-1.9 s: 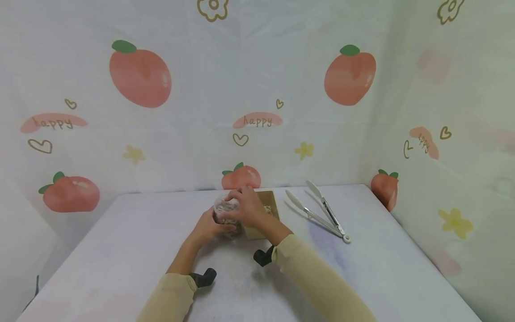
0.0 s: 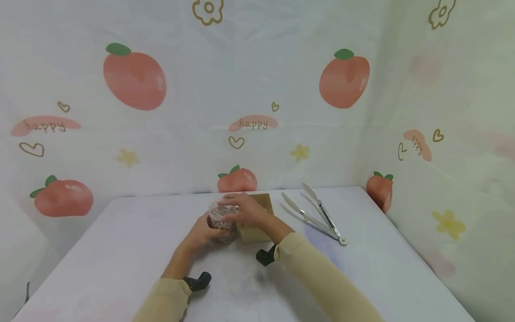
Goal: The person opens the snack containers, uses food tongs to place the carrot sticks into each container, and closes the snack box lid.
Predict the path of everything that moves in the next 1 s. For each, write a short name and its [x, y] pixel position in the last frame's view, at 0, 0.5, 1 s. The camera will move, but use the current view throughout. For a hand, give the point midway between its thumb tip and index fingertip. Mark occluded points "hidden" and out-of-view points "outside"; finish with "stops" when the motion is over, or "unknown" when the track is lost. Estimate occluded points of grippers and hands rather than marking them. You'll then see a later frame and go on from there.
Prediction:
right hand: [217, 213] [216, 213] [227, 209]

